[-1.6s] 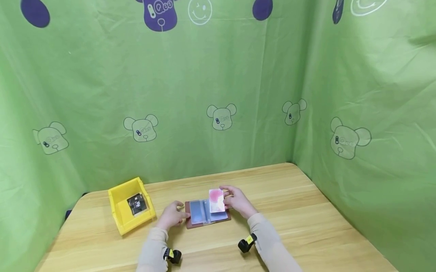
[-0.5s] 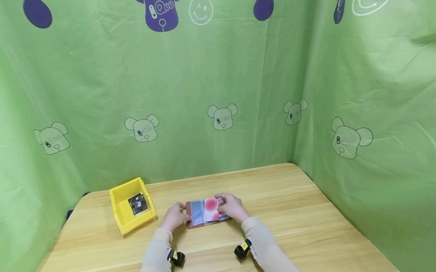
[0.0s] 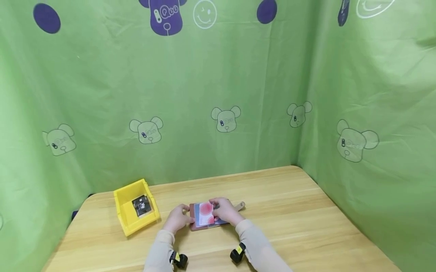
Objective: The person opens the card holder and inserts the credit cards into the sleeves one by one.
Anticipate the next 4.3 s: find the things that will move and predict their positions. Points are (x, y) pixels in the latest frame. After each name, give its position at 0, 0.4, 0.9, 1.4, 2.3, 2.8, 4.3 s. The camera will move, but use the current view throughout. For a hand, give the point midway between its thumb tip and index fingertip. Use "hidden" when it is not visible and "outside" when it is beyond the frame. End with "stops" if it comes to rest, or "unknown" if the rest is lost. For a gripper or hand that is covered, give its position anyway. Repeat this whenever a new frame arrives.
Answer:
left hand: (203, 213) (204, 212) (203, 213) (204, 214) (202, 210) (163, 182) unknown
right hand: (222, 206) (220, 206) (218, 207) (231, 193) (251, 200) stops

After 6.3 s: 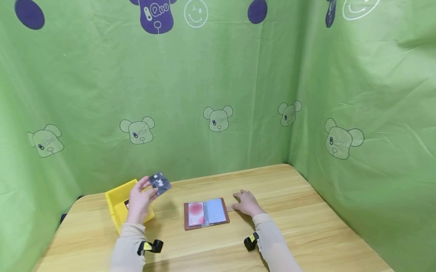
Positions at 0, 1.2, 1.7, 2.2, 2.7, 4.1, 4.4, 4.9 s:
black VIP card: (159, 184) (198, 209) (200, 210) (204, 213) (208, 211) (214, 211) (214, 210) (213, 206)
left hand: (164, 183) (204, 204) (205, 205) (210, 208) (213, 205) (218, 206) (220, 206) (224, 205)

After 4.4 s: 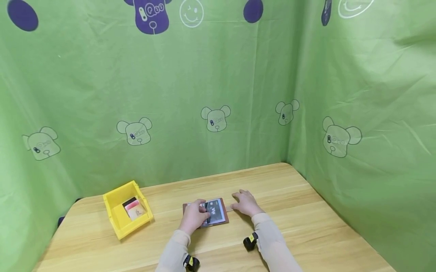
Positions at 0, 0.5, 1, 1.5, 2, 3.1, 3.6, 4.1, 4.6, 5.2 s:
orange and cream card: (136, 212) (136, 212) (136, 212) (136, 212) (136, 212) (136, 212) (136, 212) (137, 211) (138, 207) (130, 199)
left hand: (219, 206) (223, 205) (224, 205) (209, 210) (202, 219) (147, 188) (141, 195) (139, 194) (145, 201) (135, 194)

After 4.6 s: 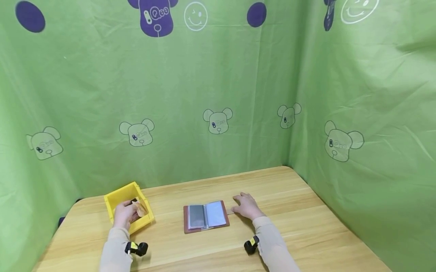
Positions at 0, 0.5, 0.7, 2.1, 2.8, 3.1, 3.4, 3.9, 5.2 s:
orange and cream card: (139, 209) (131, 200) (129, 196) (205, 205) (207, 204) (211, 199) (213, 199) (213, 201) (212, 210)
left hand: (146, 202) (137, 195) (133, 192) (208, 199) (209, 198) (201, 192) (194, 201) (194, 213) (195, 215)

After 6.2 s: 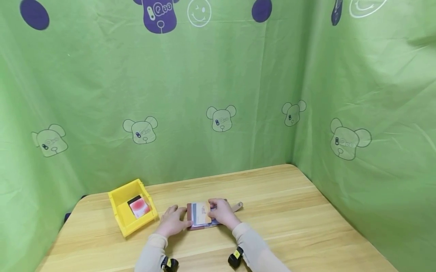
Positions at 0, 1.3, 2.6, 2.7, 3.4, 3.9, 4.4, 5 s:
pink and white card: (140, 207) (140, 207) (140, 207) (140, 207) (143, 202) (142, 203) (136, 197) (148, 185)
left hand: (201, 214) (200, 213) (141, 190) (140, 191) (153, 195) (148, 194) (142, 192) (153, 184)
right hand: (220, 206) (236, 191) (248, 198) stops

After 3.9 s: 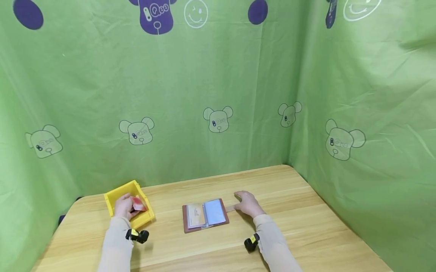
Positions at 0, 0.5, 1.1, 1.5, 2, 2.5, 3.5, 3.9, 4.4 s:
pink and white card: (138, 204) (132, 198) (144, 187) (175, 190) (198, 206) (200, 212) (202, 213) (205, 214) (209, 212)
left hand: (144, 195) (139, 193) (149, 185) (180, 188) (203, 201) (204, 207) (205, 206) (208, 209) (214, 210)

